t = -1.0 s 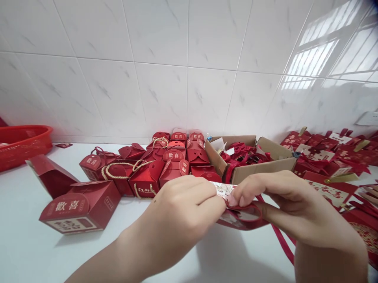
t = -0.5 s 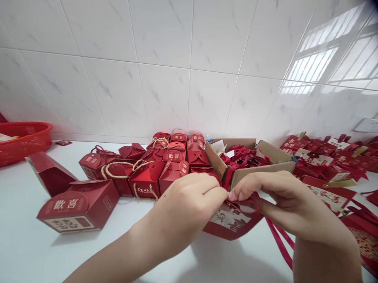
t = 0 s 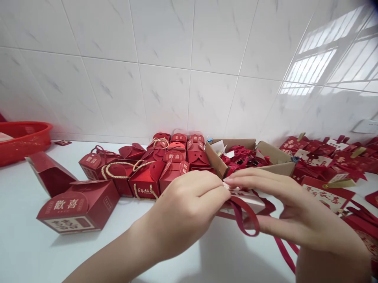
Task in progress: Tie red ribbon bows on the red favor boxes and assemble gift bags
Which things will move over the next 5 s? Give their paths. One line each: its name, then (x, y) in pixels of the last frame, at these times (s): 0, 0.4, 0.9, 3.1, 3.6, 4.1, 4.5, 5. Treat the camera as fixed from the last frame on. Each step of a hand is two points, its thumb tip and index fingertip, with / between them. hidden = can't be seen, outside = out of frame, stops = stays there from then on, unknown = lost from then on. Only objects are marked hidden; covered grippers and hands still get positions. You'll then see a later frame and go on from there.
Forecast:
red gift bag with white patterned flap: (239, 204) (240, 204) (232, 202) (295, 200) stops
red favor box with rounded flaps: (80, 205) (80, 205) (80, 205) (80, 205) (116, 214) (174, 227) (233, 220) (230, 217)
red satin ribbon: (229, 171) (229, 171) (229, 171) (229, 171) (229, 171) (255, 176) (322, 163) (282, 163)
left hand: (223, 195)/(230, 199) (225, 194)/(229, 203) (221, 189)/(223, 195) unknown
right hand: (244, 219)/(230, 188) (240, 210)/(229, 192) (240, 195)/(227, 191) (317, 159)/(312, 150) (273, 155)/(263, 149) (246, 158)/(239, 158) (292, 147)/(283, 143) (282, 157)/(275, 156)

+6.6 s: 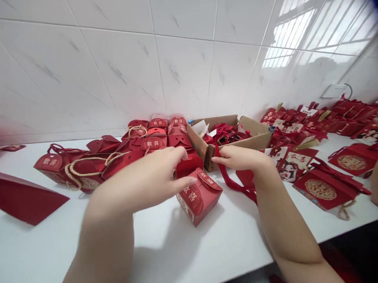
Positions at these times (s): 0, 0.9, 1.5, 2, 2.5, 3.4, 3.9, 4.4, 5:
red satin ribbon: (227, 177) (240, 215) (239, 215) (239, 215) (238, 215) (238, 215) (232, 215) (207, 171) (216, 174)
right hand: (213, 159)/(222, 165) (217, 185)/(235, 196) (215, 182)/(233, 197) (212, 184)/(226, 203) (211, 184)/(223, 199) (210, 183)/(224, 198) (210, 176)/(207, 172) (222, 131)/(221, 136) (209, 159)/(214, 165)

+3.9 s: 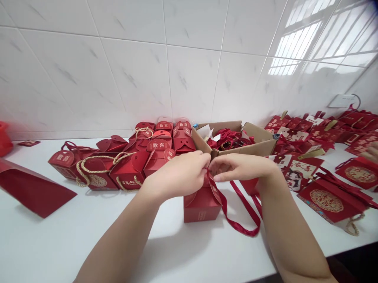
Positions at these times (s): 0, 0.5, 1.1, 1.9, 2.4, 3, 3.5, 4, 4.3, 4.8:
red satin ribbon: (236, 216) (215, 174) (220, 177) (215, 185) (215, 186) (215, 187) (216, 189) stops
left hand: (204, 168)/(202, 176) (199, 180)/(181, 185) (192, 185)/(192, 168) (187, 178)/(192, 162) (189, 177)/(186, 170) (191, 178)/(185, 169) (194, 174)/(185, 182) (187, 180)/(185, 185) (189, 180)/(184, 185) (188, 179)/(187, 182)
right hand: (214, 179)/(211, 175) (229, 136)/(227, 140) (215, 162)/(219, 168) (207, 167)/(212, 171) (205, 169)/(208, 174) (203, 174)/(207, 178) (205, 173)/(207, 178) (208, 172)/(210, 177) stops

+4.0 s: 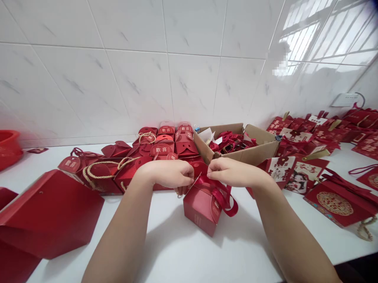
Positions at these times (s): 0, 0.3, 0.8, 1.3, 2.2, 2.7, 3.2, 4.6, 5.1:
red satin ribbon: (219, 193) (219, 194) (220, 194) (215, 192) (193, 167) (195, 187) (193, 187) (208, 186) (206, 188)
left hand: (191, 184)/(188, 189) (192, 184)/(188, 189) (191, 183)/(190, 186) (190, 164)/(189, 167) (156, 121)/(155, 117) (145, 121)/(149, 118) (157, 128)/(154, 121) (161, 125)/(151, 112) (167, 119)/(166, 110)
right hand: (211, 176)/(213, 181) (214, 176)/(214, 180) (212, 176)/(213, 180) (209, 174)/(218, 182) (214, 193)/(219, 185) (226, 201)/(207, 185) (219, 207)/(207, 181) (257, 136)/(259, 145) (267, 117)/(238, 130)

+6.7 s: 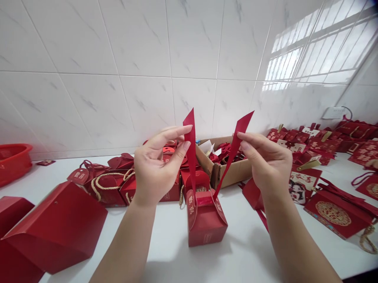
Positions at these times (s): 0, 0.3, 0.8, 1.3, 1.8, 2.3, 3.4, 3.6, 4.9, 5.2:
red favor box with rounded flaps: (207, 218) (211, 220) (213, 221) (213, 221) (213, 221) (213, 221) (213, 221) (213, 221) (213, 221) (213, 225)
red satin ribbon: (205, 200) (209, 200) (210, 201) (211, 201) (215, 177) (213, 172) (208, 173) (207, 174) (213, 206) (212, 211)
left hand: (190, 145)/(191, 129) (192, 146)/(194, 130) (192, 147)/(197, 132) (193, 147)/(195, 131) (217, 161)/(207, 140) (210, 160)/(202, 134) (203, 161)/(206, 146) (207, 161)/(203, 144) (152, 219)/(152, 217) (192, 210)/(192, 203)
right hand: (242, 145)/(242, 134) (249, 144)/(246, 134) (243, 146)/(241, 136) (242, 147)/(241, 137) (219, 161)/(212, 155) (217, 160)/(207, 158) (222, 167)/(213, 167) (219, 165)/(210, 166) (280, 212)/(283, 208) (234, 216)/(225, 191)

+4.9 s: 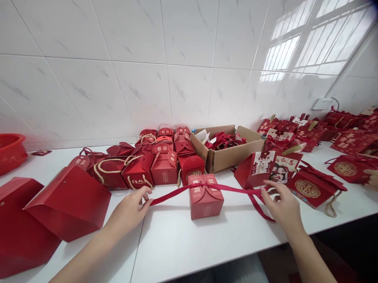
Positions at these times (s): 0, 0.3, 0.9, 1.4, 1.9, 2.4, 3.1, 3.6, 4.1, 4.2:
left hand: (152, 197)/(152, 195) (187, 186)/(188, 181) (202, 191)/(204, 184) (193, 180)/(187, 190) (198, 183)/(195, 190) (200, 188)/(197, 187) (204, 186)/(199, 183) (206, 188)/(200, 182) (206, 189)/(199, 184) (206, 190)/(199, 185)
right hand: (262, 187)/(265, 185) (223, 189)/(215, 170) (206, 193)/(199, 176) (220, 173)/(222, 184) (217, 189)/(228, 194) (219, 191)/(230, 194) (208, 197)/(205, 179) (213, 189)/(218, 178) (218, 185)/(228, 194) (219, 185)/(229, 194)

